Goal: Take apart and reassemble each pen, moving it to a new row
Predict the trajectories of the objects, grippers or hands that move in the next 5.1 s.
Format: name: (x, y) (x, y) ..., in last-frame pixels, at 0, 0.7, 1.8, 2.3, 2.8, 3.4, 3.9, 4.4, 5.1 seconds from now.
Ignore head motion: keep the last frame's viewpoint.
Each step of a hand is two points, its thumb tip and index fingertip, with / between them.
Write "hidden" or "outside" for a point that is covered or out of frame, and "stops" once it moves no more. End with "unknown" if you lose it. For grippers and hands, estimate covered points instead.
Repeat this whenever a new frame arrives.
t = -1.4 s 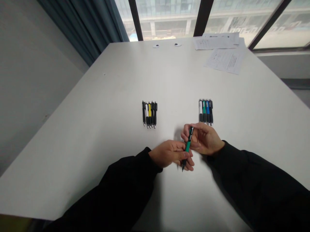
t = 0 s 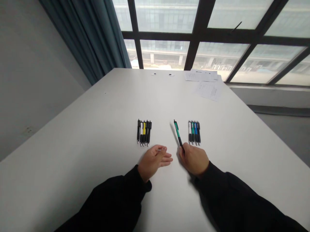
green pen with black grip: (179, 136) (187, 132) stops
black pen barrel: (149, 133) (149, 133) (149, 133) (149, 133) (166, 142) (169, 140) (169, 141) stops
left hand: (169, 145)/(167, 150) (171, 147)/(168, 154) (171, 149)/(167, 155) (152, 144)/(151, 139) (155, 145)/(157, 145) (152, 140)/(150, 137) (151, 139)/(150, 138) (151, 138)/(149, 140) (152, 137)/(149, 146)
right hand: (181, 149)/(184, 153) (187, 143)/(190, 149) (185, 143)/(190, 150) (183, 146)/(189, 154) (180, 148)/(183, 149) (189, 146)/(187, 143) (190, 146)/(189, 144) (190, 146)/(188, 146) (190, 145)/(189, 150)

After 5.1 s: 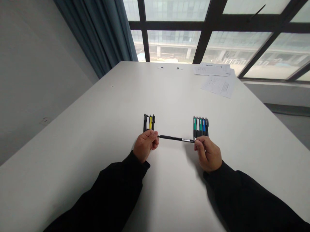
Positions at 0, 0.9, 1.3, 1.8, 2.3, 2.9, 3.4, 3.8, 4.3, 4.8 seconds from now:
black pen barrel: (176, 139) (177, 141) (179, 156) (165, 148) (160, 160) (158, 152) (159, 153) (159, 154) (161, 150) (159, 148)
left hand: (158, 132)/(155, 140) (158, 132)/(153, 145) (175, 159)/(180, 163) (177, 157)/(172, 152) (179, 159)/(176, 166) (174, 148)/(171, 163) (175, 149)/(173, 164) (176, 151)/(175, 164) (179, 155)/(177, 152) (178, 154)/(175, 152)
right hand: (197, 142)/(196, 146) (198, 142)/(198, 152) (197, 141)/(197, 151) (183, 154)/(184, 167) (179, 152)/(188, 164) (181, 150)/(181, 157) (179, 156)/(180, 154) stops

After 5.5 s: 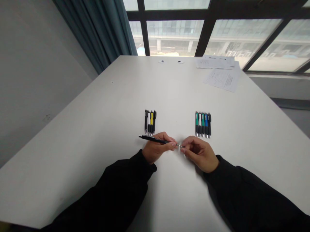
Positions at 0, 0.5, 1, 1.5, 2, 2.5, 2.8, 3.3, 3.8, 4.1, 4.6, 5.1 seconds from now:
black pen barrel: (158, 140) (158, 140) (157, 139) (152, 136) (150, 136) (151, 136) (151, 136) (152, 136) (151, 135) stops
thin ink refill: hidden hidden hidden (176, 143) (173, 141) (174, 142) (174, 142) (175, 143) (181, 142) (181, 149) (181, 147) (181, 146)
left hand: (177, 144)/(171, 144) (176, 145)/(170, 144) (176, 144)/(169, 144) (171, 139)/(165, 141) (170, 137)/(163, 140) (170, 138)/(164, 140) (170, 138)/(163, 140) (171, 139)/(164, 141) (169, 137)/(163, 139) (164, 133)/(160, 136) (165, 134)/(160, 136) (167, 134)/(161, 137)
right hand: (182, 149)/(184, 148) (184, 148)/(180, 147) (185, 150)/(183, 148) (187, 150)/(188, 151) (186, 149)/(185, 150) (185, 147)/(185, 149) (185, 147)/(185, 149) (186, 147)/(187, 146) (193, 148)/(194, 150) (196, 152)/(196, 153) (194, 150)/(193, 150) (193, 150)/(192, 150)

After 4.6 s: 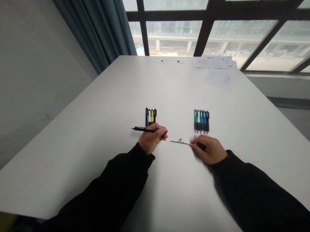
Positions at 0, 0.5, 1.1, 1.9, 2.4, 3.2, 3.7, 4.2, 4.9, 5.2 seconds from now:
black pen barrel: (150, 130) (150, 131) (160, 137) (179, 146) (180, 143) (180, 142) (180, 143) (180, 143) (183, 142) (181, 162)
left hand: (166, 130)/(161, 132) (167, 130)/(162, 133) (178, 141)/(175, 140) (173, 147)/(174, 147) (171, 143)/(174, 142) (169, 142)/(171, 140) (161, 141)/(154, 145) (162, 141)/(159, 144) (172, 146)/(171, 145) (187, 162)/(186, 159)
right hand: (193, 145)/(193, 146) (192, 145)/(191, 146) (191, 150)/(190, 143) (193, 150)/(191, 148) (194, 147)/(193, 146) (194, 146)/(194, 146) (198, 143)/(200, 145) (198, 146)/(206, 152) (198, 142)/(197, 142) (194, 150)/(193, 149)

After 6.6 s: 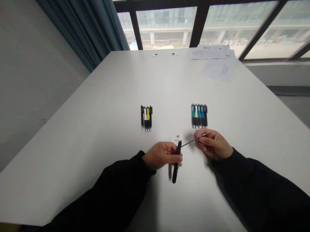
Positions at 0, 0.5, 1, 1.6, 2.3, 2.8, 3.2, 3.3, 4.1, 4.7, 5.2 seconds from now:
black pen barrel: (177, 162) (177, 168) (178, 168) (178, 167) (179, 166) (178, 169) stops
thin ink refill: (191, 141) (197, 137) (193, 145) (189, 147) (189, 146) hidden hidden hidden hidden hidden hidden
small metal spring: (177, 140) (177, 140) (177, 140) (177, 140) (177, 140) (177, 140) (177, 140) (177, 140) (192, 144) (190, 147) (190, 150)
left hand: (185, 160)/(180, 157) (186, 171)/(181, 164) (187, 171)/(184, 165) (188, 169)/(183, 163) (187, 169)/(183, 163) (187, 171)/(183, 163) (187, 171)/(183, 163) (187, 171)/(182, 163) (186, 170)/(182, 163) (187, 172)/(183, 165) (187, 173)/(183, 166)
right hand: (200, 139)/(199, 138) (203, 129)/(204, 131) (196, 142)/(193, 143) (190, 151)/(185, 145) (190, 149)/(188, 145) (188, 148)/(190, 149) (185, 141)/(185, 141) (182, 143)/(182, 141) (196, 144)/(194, 142) (191, 146)/(189, 145) (189, 148)/(192, 149)

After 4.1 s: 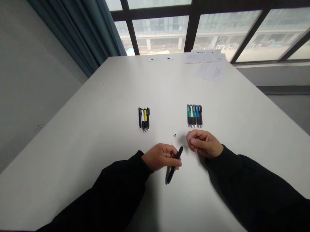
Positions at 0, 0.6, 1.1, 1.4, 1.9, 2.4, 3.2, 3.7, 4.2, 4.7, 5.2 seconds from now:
silver pen tip cone: (175, 135) (175, 135) (175, 135) (175, 135) (175, 135) (178, 138) (184, 142) (184, 143) (183, 143) (183, 145) hidden
left hand: (183, 167)/(179, 161) (183, 169)/(180, 163) (184, 170)/(180, 164) (183, 170)/(180, 164) (183, 170)/(180, 163) (180, 161)/(176, 157) (182, 165)/(178, 161) (182, 164)/(178, 160) (182, 165)/(178, 160) (182, 160)/(179, 161) (184, 162)/(179, 162)
right hand: (191, 141)/(190, 140) (187, 144)/(186, 143) (185, 146)/(188, 147) (184, 150)/(184, 150) (186, 155)/(180, 147) (176, 140)/(172, 138) (185, 147)/(183, 137) (184, 147)/(181, 139) (183, 148)/(181, 140) (183, 149)/(185, 144) (180, 146)/(185, 149)

